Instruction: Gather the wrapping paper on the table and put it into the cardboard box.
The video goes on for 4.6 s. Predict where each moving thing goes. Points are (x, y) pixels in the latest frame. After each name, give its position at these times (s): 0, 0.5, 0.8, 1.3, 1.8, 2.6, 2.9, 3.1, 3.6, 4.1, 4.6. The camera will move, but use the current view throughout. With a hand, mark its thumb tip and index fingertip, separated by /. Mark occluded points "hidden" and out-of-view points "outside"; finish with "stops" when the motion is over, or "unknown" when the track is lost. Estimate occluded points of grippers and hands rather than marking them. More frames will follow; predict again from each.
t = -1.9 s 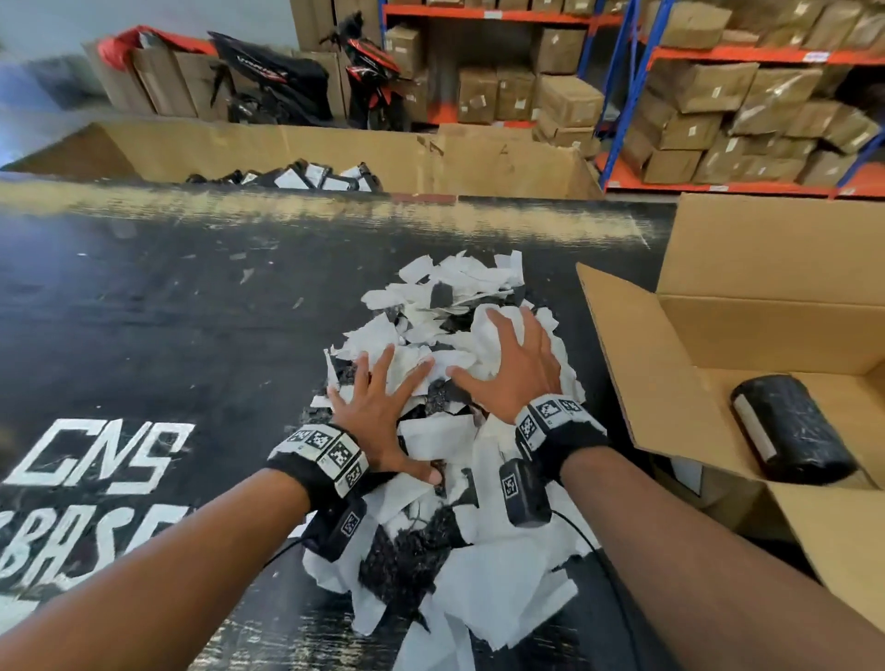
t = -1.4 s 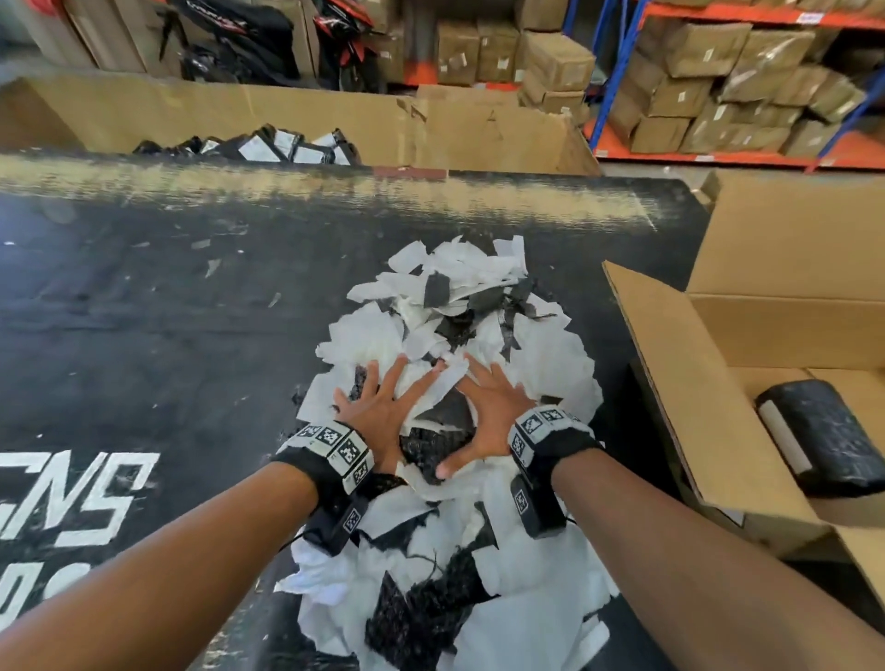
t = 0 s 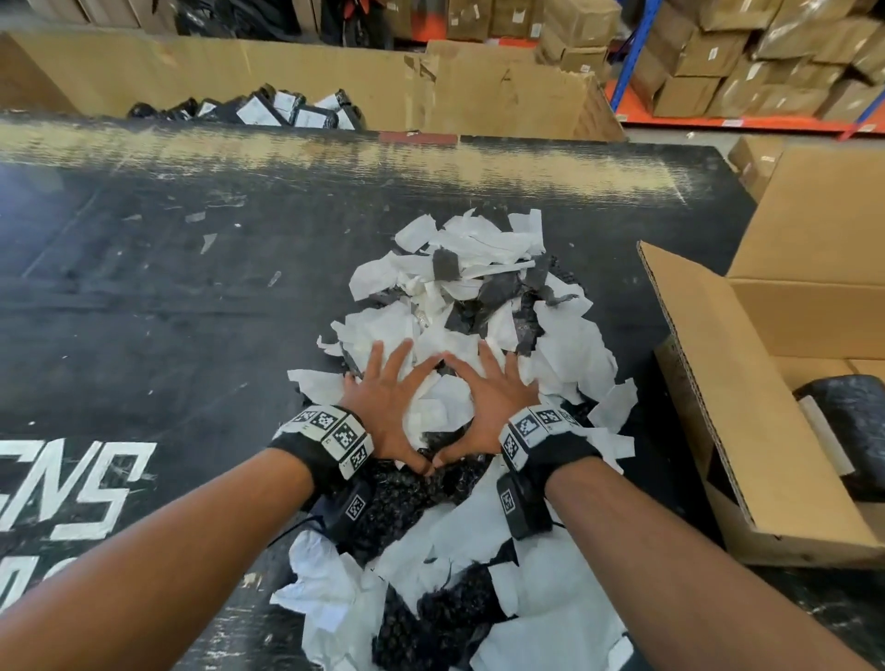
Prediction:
bunch of white and black wrapping paper: (440, 408) (433, 409) (424, 395) (405, 327) hidden hidden outside outside outside outside outside
left hand: (425, 476)/(435, 354) (441, 421)/(427, 356) (420, 400)/(416, 339) (388, 339)/(385, 237) (446, 340)/(479, 36) outside outside outside outside (855, 463)/(776, 376) (862, 465)/(820, 351)
right hand: (439, 467)/(445, 353) (427, 423)/(439, 365) (436, 400)/(434, 342) (430, 316)/(423, 222) (525, 252)/(520, 54) outside outside outside outside outside/(873, 363) outside

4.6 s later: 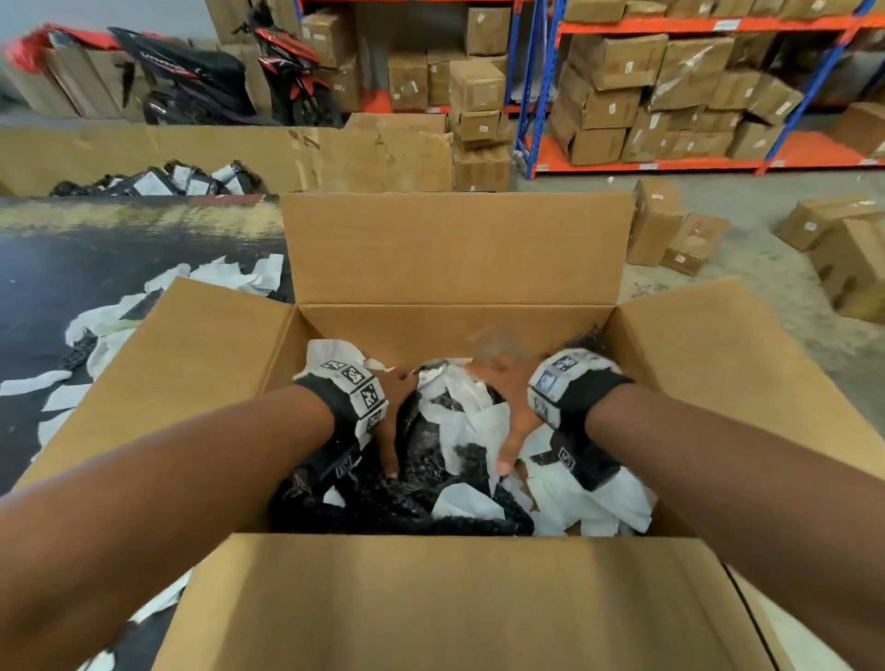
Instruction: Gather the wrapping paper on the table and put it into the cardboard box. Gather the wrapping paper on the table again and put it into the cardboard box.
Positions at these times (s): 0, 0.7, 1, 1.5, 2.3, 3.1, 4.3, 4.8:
bunch of white and black wrapping paper: (449, 450) (455, 447) (453, 413) stops
bunch of mostly white wrapping paper: (104, 332) (104, 332) (104, 332) (104, 332) (159, 493) (193, 451) (233, 394) (226, 413)
left hand: (393, 470)/(426, 368) (390, 432)/(421, 345) (382, 378)/(384, 280) outside outside outside (57, 336)/(80, 301) (100, 365)/(140, 332)
right hand: (506, 460)/(474, 362) (513, 417)/(493, 341) (417, 403)/(410, 278) outside outside/(105, 586) (70, 515)/(136, 463) (129, 326)/(180, 314) (103, 347)/(179, 337)

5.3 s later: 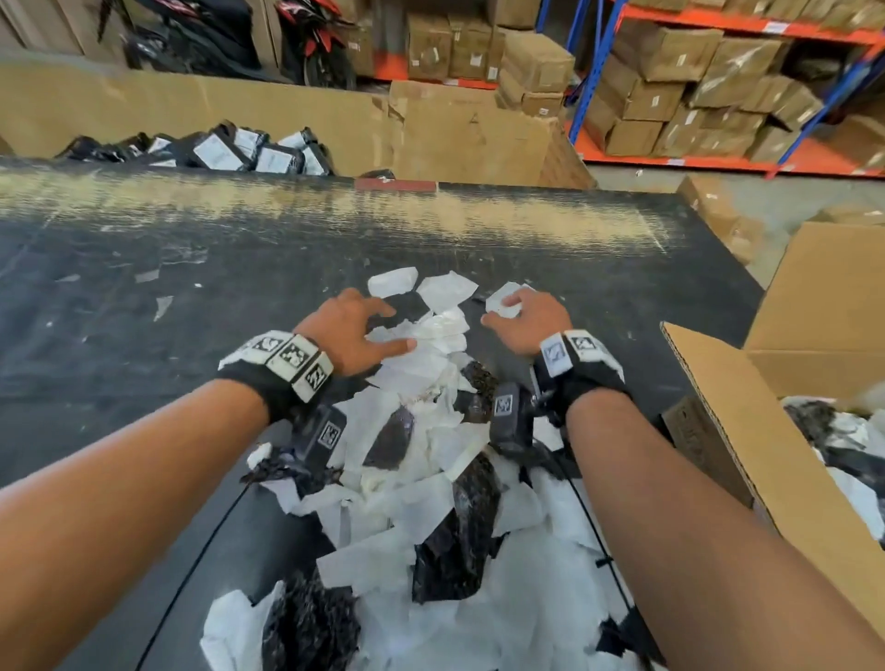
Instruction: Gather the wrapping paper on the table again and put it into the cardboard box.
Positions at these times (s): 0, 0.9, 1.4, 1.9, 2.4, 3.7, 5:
bunch of mostly white wrapping paper: (429, 457) (420, 461) (413, 575) (437, 656) outside (446, 585) (458, 591)
left hand: (417, 342)/(393, 317) (414, 378)/(415, 349) (412, 565)/(412, 480) outside/(379, 511) outside/(396, 526) outside/(412, 562) outside/(470, 587)
right hand: (481, 314)/(501, 307) (419, 359)/(425, 364) (417, 553)/(413, 490) outside/(457, 548) outside/(477, 545) (497, 503)/(528, 424) (542, 605)/(590, 466)

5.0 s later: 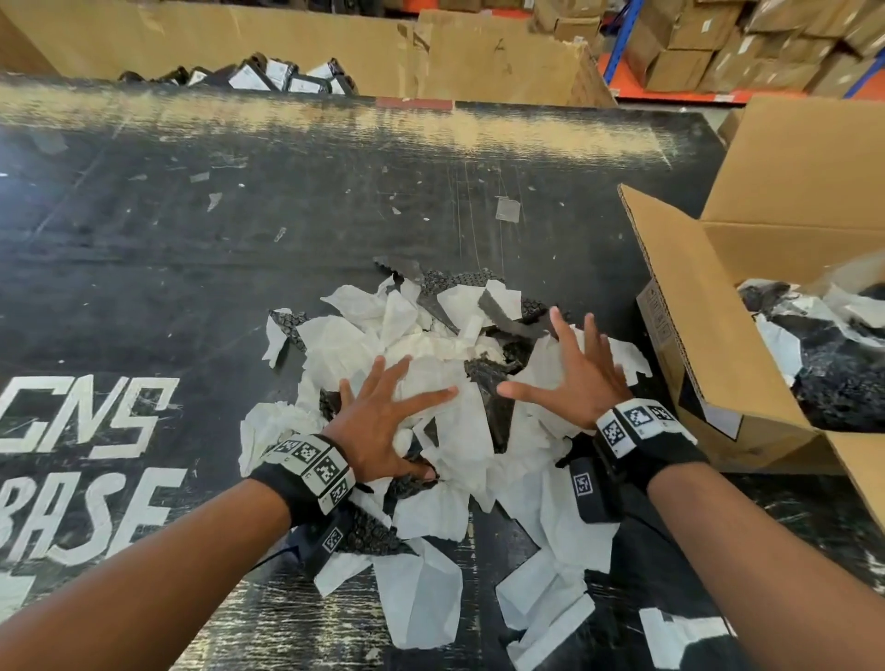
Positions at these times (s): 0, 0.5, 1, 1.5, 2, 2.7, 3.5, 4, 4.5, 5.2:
bunch of mostly white wrapping paper: (442, 394) (436, 398) (425, 391) (426, 371) (402, 303) outside outside outside outside (863, 345)
left hand: (435, 474)/(450, 386) (438, 476)/(438, 377) (436, 447)/(426, 368) (424, 417)/(427, 361) (398, 352)/(407, 284) (431, 15)/outside outside outside outside (873, 372)/(838, 273)
right hand: (500, 389)/(554, 310) (451, 492)/(435, 365) (439, 449)/(438, 364) (437, 412)/(436, 365) (415, 358)/(417, 287) (480, 27)/outside outside outside outside outside

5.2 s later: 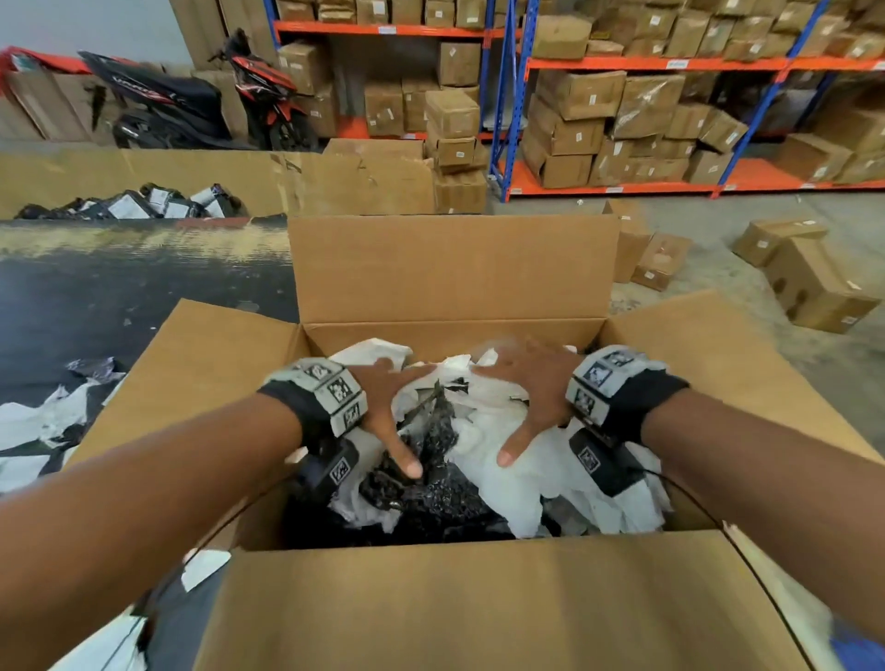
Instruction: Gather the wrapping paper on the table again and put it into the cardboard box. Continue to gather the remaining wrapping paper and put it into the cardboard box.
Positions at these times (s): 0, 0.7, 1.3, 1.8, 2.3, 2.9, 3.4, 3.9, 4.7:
bunch of mostly white wrapping paper: (467, 436) (465, 437) (378, 415) stops
small bunch of white and black wrapping scraps: (48, 422) (48, 422) (48, 422) (48, 422) (51, 531) (85, 531) (105, 533) (99, 494) (92, 519)
left hand: (412, 470)/(435, 365) (417, 445)/(429, 367) (161, 506)/(181, 381) outside outside outside outside outside outside/(22, 439)
right hand: (504, 454)/(476, 362) (504, 433)/(489, 359) (98, 507)/(116, 369) outside outside outside/(44, 539) (59, 454)/(140, 395) (27, 440)/(80, 393) (20, 472)/(2, 431)

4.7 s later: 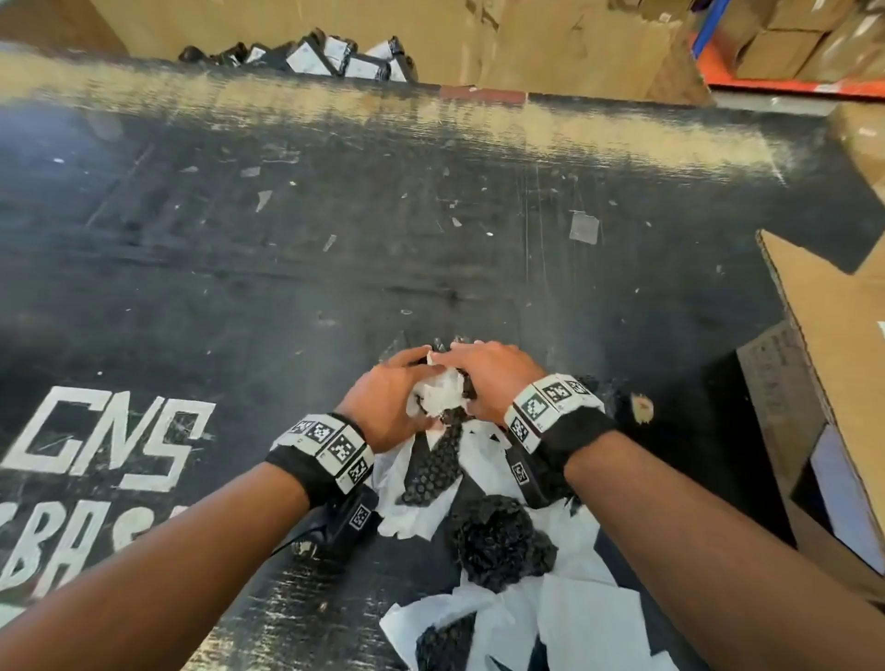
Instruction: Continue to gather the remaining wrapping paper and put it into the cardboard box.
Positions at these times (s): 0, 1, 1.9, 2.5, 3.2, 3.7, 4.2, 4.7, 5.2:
small bunch of white and black wrapping scraps: (449, 443) (493, 518) (491, 465) (488, 457) (486, 461) (482, 446) (467, 354) (417, 136) (788, 111)
left hand: (441, 425)/(442, 367) outside/(491, 602) outside/(463, 500) outside/(496, 483) (495, 564)/(546, 508) (470, 517)/(537, 481) (437, 497)/(535, 434) unknown
right hand: (467, 409)/(431, 357) outside/(571, 559) outside/(580, 667) outside/(552, 475) (535, 575)/(522, 448) (562, 503)/(519, 473) (564, 472)/(521, 390) unknown

